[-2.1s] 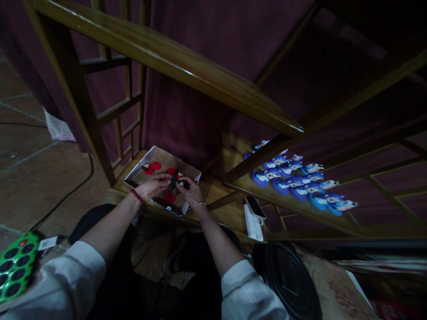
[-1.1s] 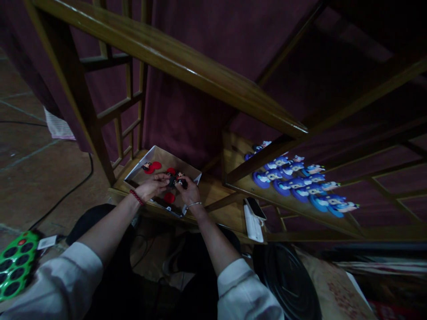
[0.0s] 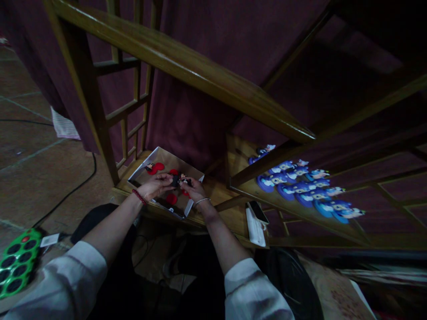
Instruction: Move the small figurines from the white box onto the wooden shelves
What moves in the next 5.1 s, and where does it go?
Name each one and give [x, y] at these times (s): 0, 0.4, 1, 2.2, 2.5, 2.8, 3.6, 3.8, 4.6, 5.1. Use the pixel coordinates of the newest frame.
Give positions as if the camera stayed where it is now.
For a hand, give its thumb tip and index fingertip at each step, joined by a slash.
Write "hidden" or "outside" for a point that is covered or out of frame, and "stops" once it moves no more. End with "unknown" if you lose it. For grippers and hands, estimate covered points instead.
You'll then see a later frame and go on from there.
small black-haired figurine with dark round base: [181, 181] [181, 183] [177, 181] [169, 185] [169, 187] [166, 189] [160, 191] stops
right hand: [180, 182]/[181, 180] [180, 182]/[182, 182] [175, 182]/[176, 179] [169, 190]/[166, 188] [168, 192]/[166, 188] [166, 192]/[164, 188] [163, 193]/[161, 188] [163, 193]/[160, 189] [162, 195]/[159, 193] [164, 193]/[161, 189]

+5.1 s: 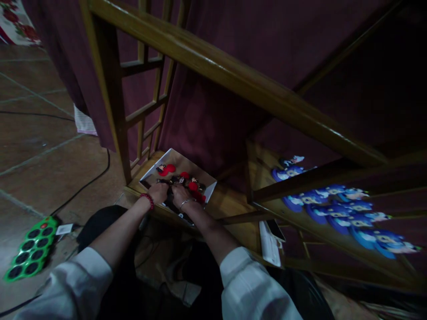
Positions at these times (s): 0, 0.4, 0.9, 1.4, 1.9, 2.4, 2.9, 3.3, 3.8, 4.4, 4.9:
small black-haired figurine with dark round base: [170, 194] [174, 191] [175, 193] [181, 193] [190, 187] [196, 187] stops
left hand: [163, 194]/[166, 194] [164, 193]/[166, 193] [166, 195]/[167, 192] [172, 192]/[176, 191] [181, 187]/[183, 184] [184, 188]/[190, 179] [186, 187]/[191, 179] stops
right hand: [175, 197]/[171, 193] [175, 196]/[173, 190] [177, 197]/[174, 192] [179, 196]/[179, 191] [187, 190]/[188, 185] [195, 190]/[194, 184] [195, 187]/[195, 183] stops

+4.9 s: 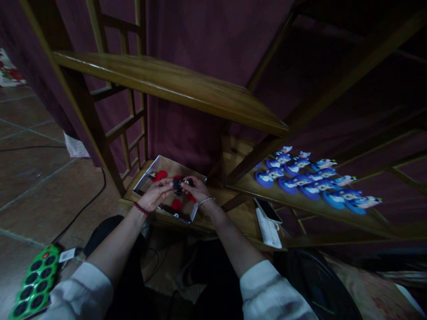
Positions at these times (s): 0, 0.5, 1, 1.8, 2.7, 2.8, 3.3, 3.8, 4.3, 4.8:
small black-haired figurine with dark round base: [183, 184] [181, 185] [177, 188] [178, 187] [174, 193] [173, 194] [171, 195] [166, 195] hidden hidden
left hand: [174, 185]/[175, 181] [172, 186]/[173, 185] [171, 190]/[170, 188] [172, 190]/[171, 188] [171, 195]/[170, 193] [170, 197]/[171, 194] unknown
right hand: [181, 184]/[184, 181] [179, 186]/[179, 182] [176, 190]/[175, 185] [178, 189]/[177, 185] [175, 194]/[173, 192] [174, 196]/[172, 193] [171, 198]/[169, 194] [169, 197]/[167, 194] stops

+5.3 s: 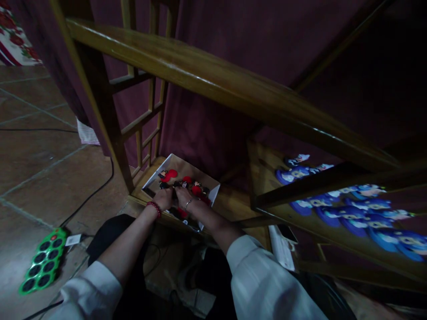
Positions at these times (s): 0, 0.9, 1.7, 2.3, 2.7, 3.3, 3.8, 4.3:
small black-haired figurine with dark round base: hidden [176, 195] [175, 195] [174, 195] [179, 191] [183, 193] [189, 198] [188, 198]

